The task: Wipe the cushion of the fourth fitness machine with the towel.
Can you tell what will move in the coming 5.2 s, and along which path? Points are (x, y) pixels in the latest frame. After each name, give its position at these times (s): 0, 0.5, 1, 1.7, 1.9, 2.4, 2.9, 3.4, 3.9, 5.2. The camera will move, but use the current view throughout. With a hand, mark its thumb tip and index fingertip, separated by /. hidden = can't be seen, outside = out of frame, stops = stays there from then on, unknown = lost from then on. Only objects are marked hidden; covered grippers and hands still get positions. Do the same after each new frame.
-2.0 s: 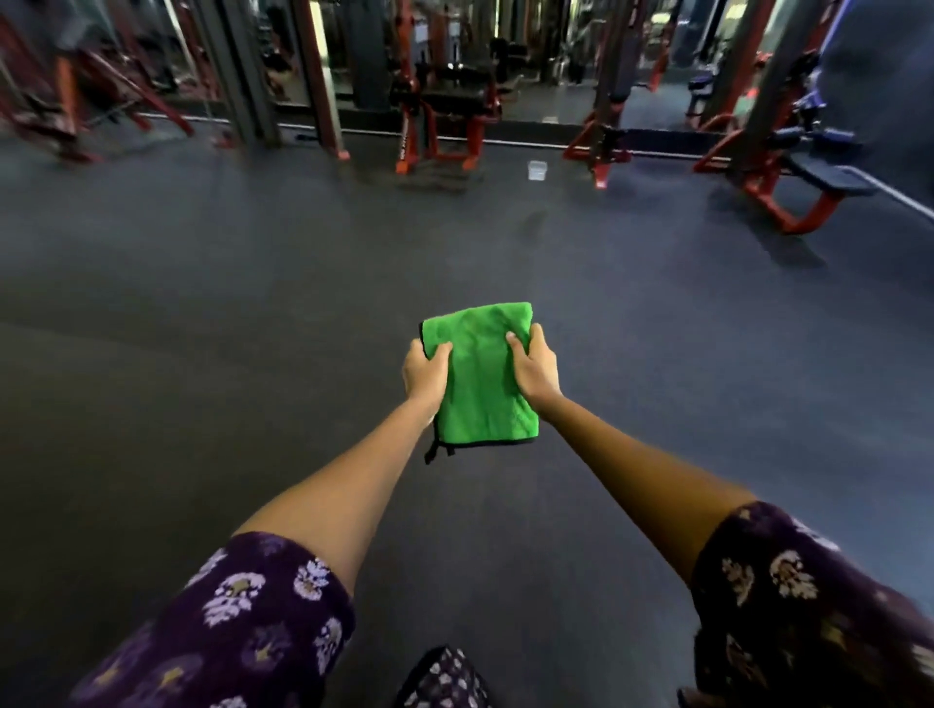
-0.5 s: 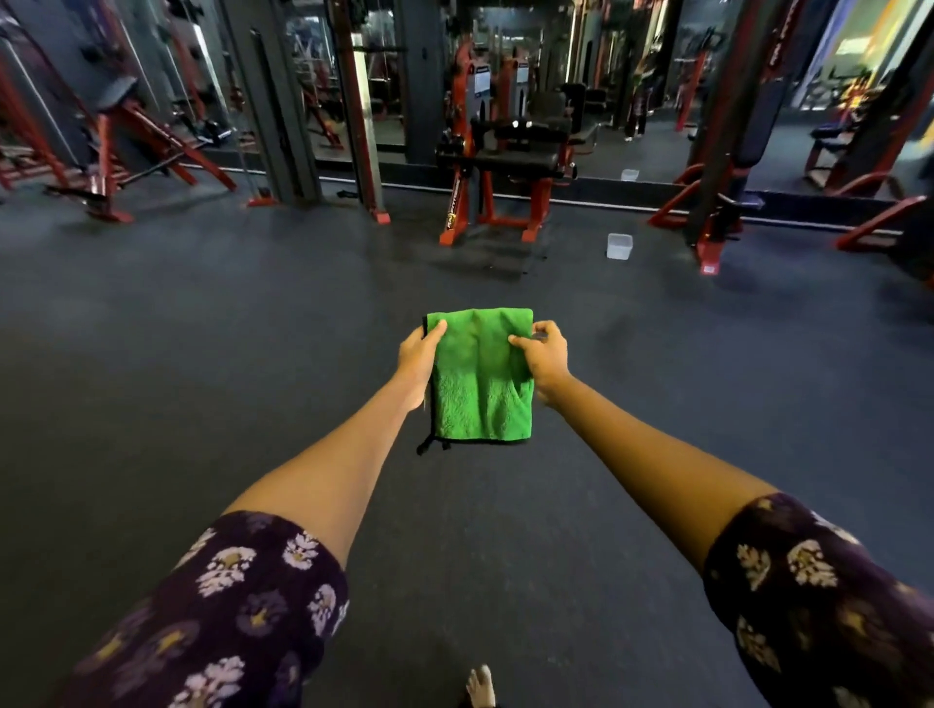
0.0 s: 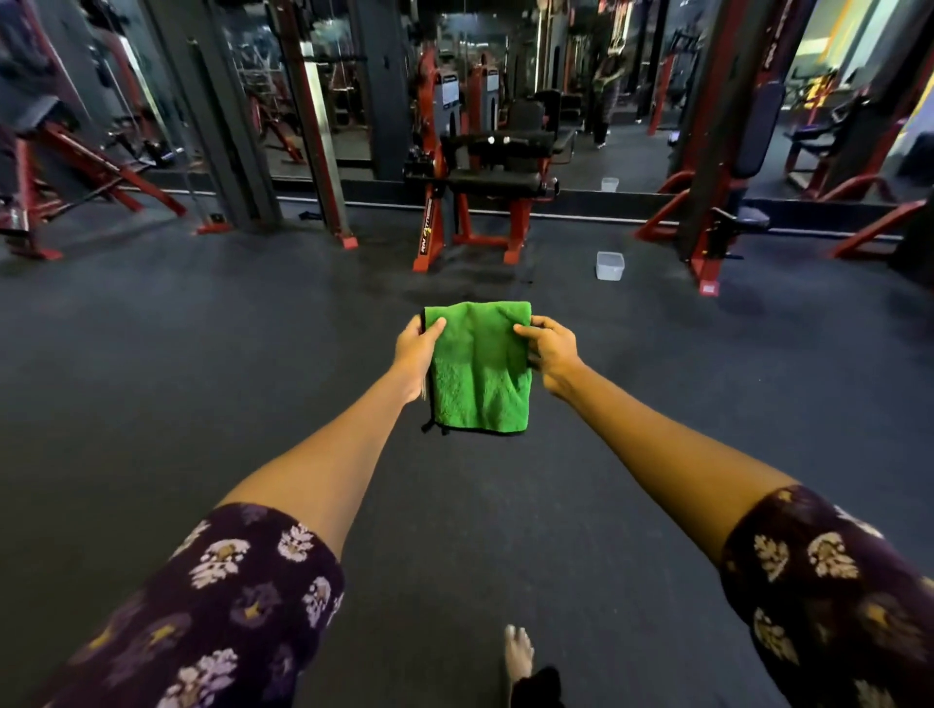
green towel: (479, 366) (437, 245) (426, 190) (435, 170) (437, 166) (452, 166) (462, 171) (465, 168) (480, 170) (481, 168)
left hand: (442, 321)/(445, 319) (412, 228)/(395, 221) (419, 197)/(413, 176) (424, 174)/(424, 155) (426, 168)/(428, 151) (442, 167)/(447, 155) (453, 171)/(459, 162) (452, 173)/(456, 163) (453, 172)/(455, 165) (456, 171)/(459, 172)
right hand: (514, 331)/(519, 322) (454, 232)/(468, 217) (435, 198)/(435, 175) (446, 176)/(445, 156) (445, 173)/(447, 155) (460, 168)/(463, 157) (466, 170)/(474, 162) (453, 163)/(462, 163) (471, 164)/(480, 164) (466, 163)/(481, 167)

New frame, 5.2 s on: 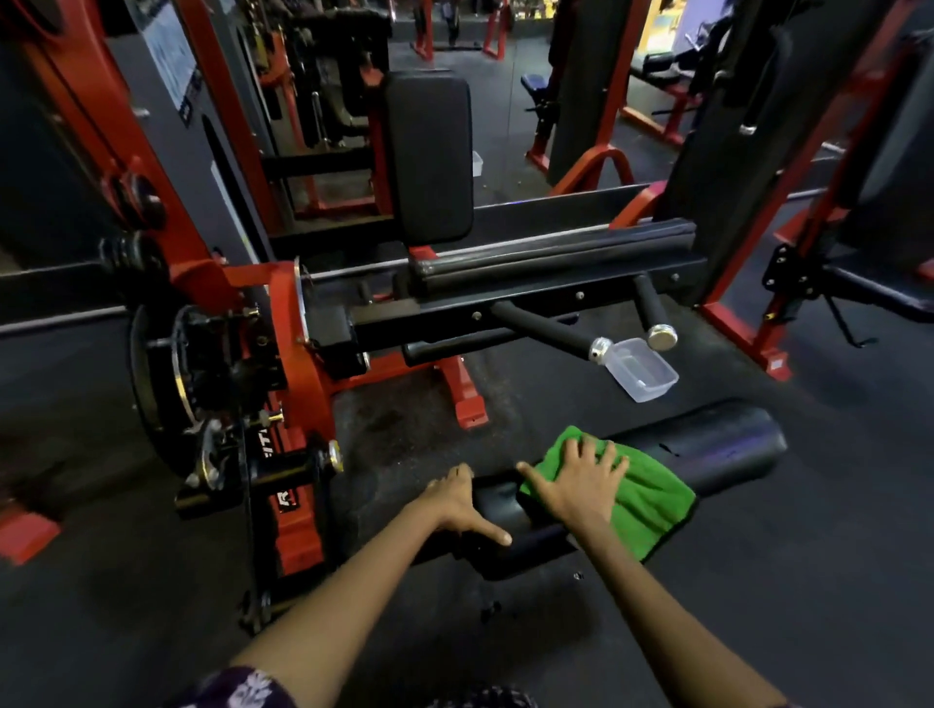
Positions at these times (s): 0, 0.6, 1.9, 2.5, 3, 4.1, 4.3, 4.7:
green towel: (613, 491) (537, 504) (611, 489) (595, 487) (653, 481) (615, 487) (534, 498) (525, 518)
left hand: (510, 538)/(470, 472) (498, 561)/(467, 481) (511, 553)/(474, 480) (499, 538)/(459, 461) (505, 551)/(470, 475) (501, 559)/(468, 476) (487, 567)/(471, 490) (465, 567)/(464, 511)
right hand: (519, 465)/(567, 445) (478, 529)/(478, 495) (546, 475)/(555, 449) (529, 472)/(540, 448) (592, 457)/(602, 434) (555, 477)/(557, 445) (471, 507)/(476, 477) (462, 518)/(463, 485)

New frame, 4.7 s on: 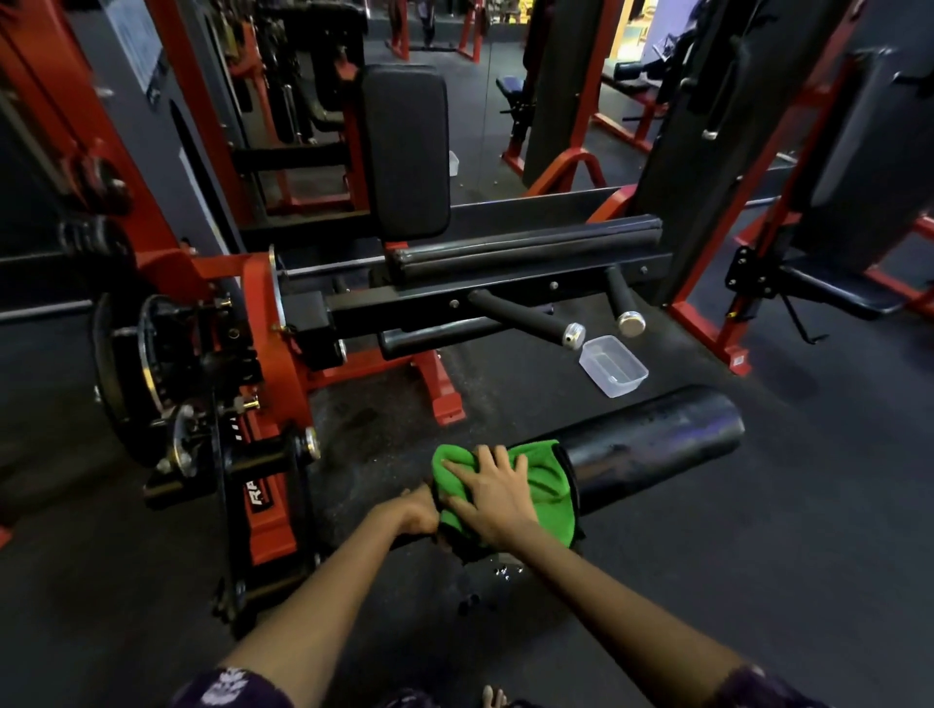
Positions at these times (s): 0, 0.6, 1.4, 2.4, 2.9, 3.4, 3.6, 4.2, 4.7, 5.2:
green towel: (506, 493) (573, 457) (528, 481) (525, 472) (588, 460) (588, 451) (537, 460) (508, 478) (548, 459) (548, 457)
left hand: (448, 545)/(445, 492) (456, 526)/(446, 478) (476, 555)/(446, 463) (476, 530)/(448, 460) (479, 551)/(451, 457) (479, 527)/(439, 458) (481, 534)/(436, 455) (484, 547)/(432, 466) (479, 538)/(442, 474) (465, 512)/(417, 444)
right hand: (445, 496)/(445, 465) (508, 434)/(522, 425) (470, 491)/(469, 457) (462, 461)/(472, 440) (530, 432)/(540, 421) (530, 435)/(538, 418) (474, 458)/(481, 437) (447, 482)/(452, 452) (477, 449)/(490, 433) (479, 451)/(494, 432)

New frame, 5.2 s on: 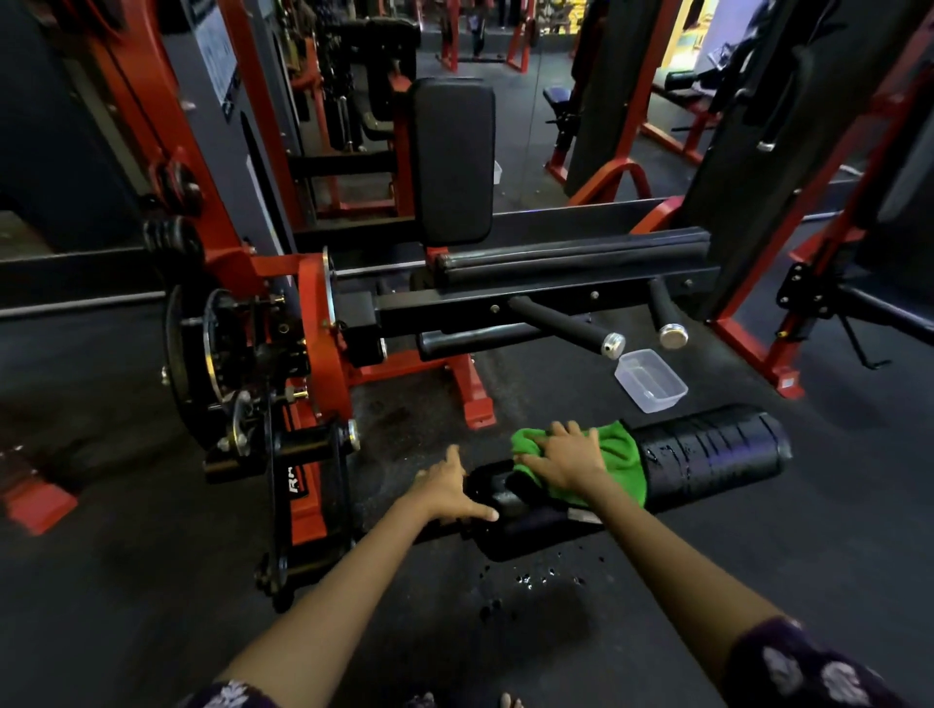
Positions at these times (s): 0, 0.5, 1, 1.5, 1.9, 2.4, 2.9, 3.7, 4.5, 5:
green towel: (582, 466) (624, 469) (601, 488) (583, 494) (557, 472) (617, 471) (648, 461) (702, 455) (670, 456) (681, 449)
left hand: (498, 513)/(453, 444) (519, 533)/(475, 453) (522, 626)/(484, 496) (527, 579)/(485, 482) (524, 535)/(475, 448) (558, 531)/(524, 446) (560, 543)/(531, 447) (622, 512)/(577, 428) (621, 520)/(591, 433) (638, 507)/(579, 417)
right hand: (514, 455)/(529, 438) (574, 479)/(567, 436) (555, 496)/(549, 459) (546, 538)/(524, 473) (500, 475)/(501, 449) (556, 454)/(564, 438) (584, 442)/(595, 425) (653, 464)/(647, 425) (612, 437)/(617, 429) (618, 428)/(627, 415)

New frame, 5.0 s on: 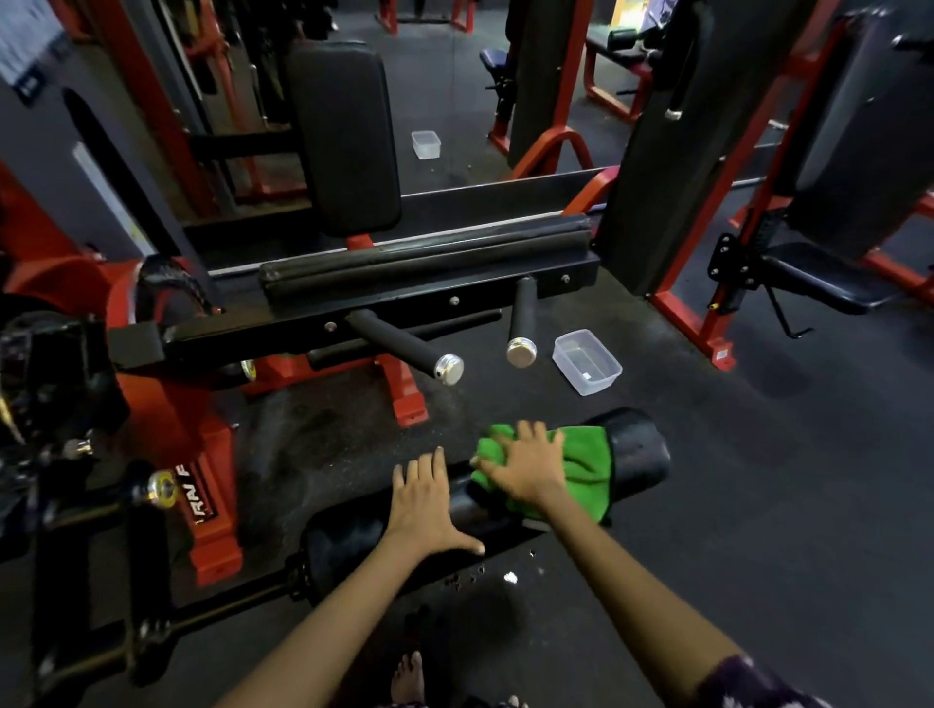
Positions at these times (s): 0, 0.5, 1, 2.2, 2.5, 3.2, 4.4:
green towel: (546, 472) (551, 472) (581, 460) (564, 467) (594, 466) (613, 462) (581, 463)
left hand: (487, 547)/(434, 444) (488, 552)/(436, 458) (493, 543)/(441, 459) (488, 521)/(442, 453) (487, 541)/(444, 458) (495, 536)/(445, 459) (498, 540)/(432, 465)
right hand: (473, 454)/(496, 433) (482, 450)/(498, 430) (515, 434)/(534, 419) (482, 451)/(513, 427) (531, 444)/(547, 426) (553, 427)/(569, 420) (510, 437)/(538, 428)

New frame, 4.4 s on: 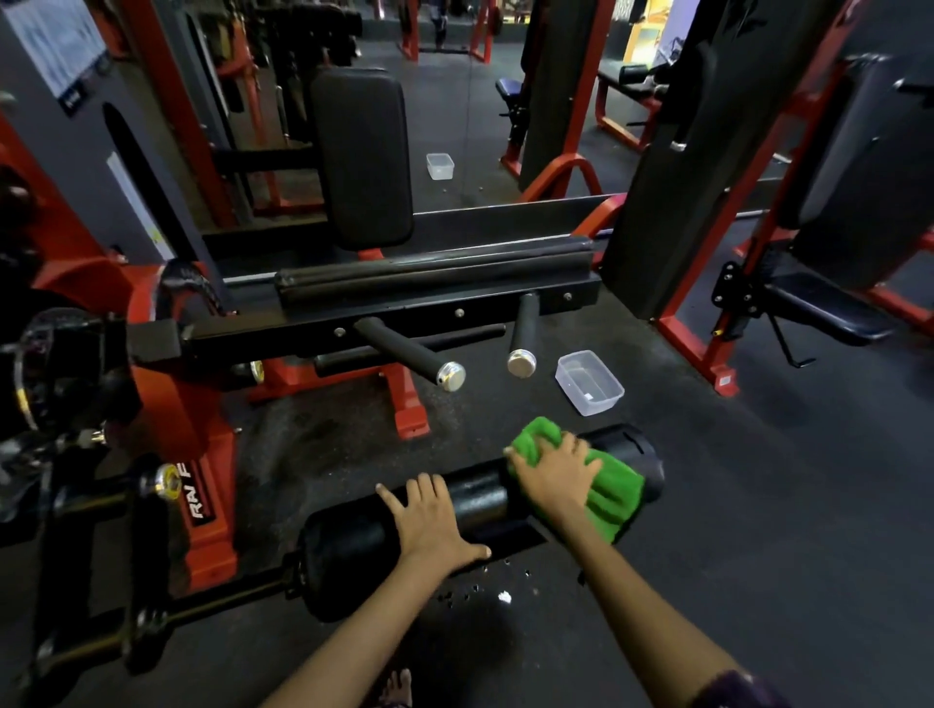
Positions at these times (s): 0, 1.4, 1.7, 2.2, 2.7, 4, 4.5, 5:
green towel: (576, 476) (502, 501) (565, 480) (549, 486) (554, 486) (616, 483) (642, 480) (655, 466)
black cylindrical roller cushion: (485, 517) (487, 517) (487, 517) (487, 517) (484, 518) (492, 524) (509, 524) (514, 511)
left hand: (492, 548)/(431, 471) (431, 468)/(425, 461) (377, 448)/(411, 457) (450, 485)/(436, 475) (508, 535)/(470, 440) (521, 544)/(493, 461) (534, 537)/(505, 452) (580, 498)/(537, 408)
right hand: (508, 447)/(536, 441) (433, 524)/(444, 501) (499, 463)/(514, 445) (517, 532)/(497, 485) (494, 496)/(502, 483) (560, 452)/(578, 440) (579, 477)/(600, 434) (594, 446)/(611, 439)

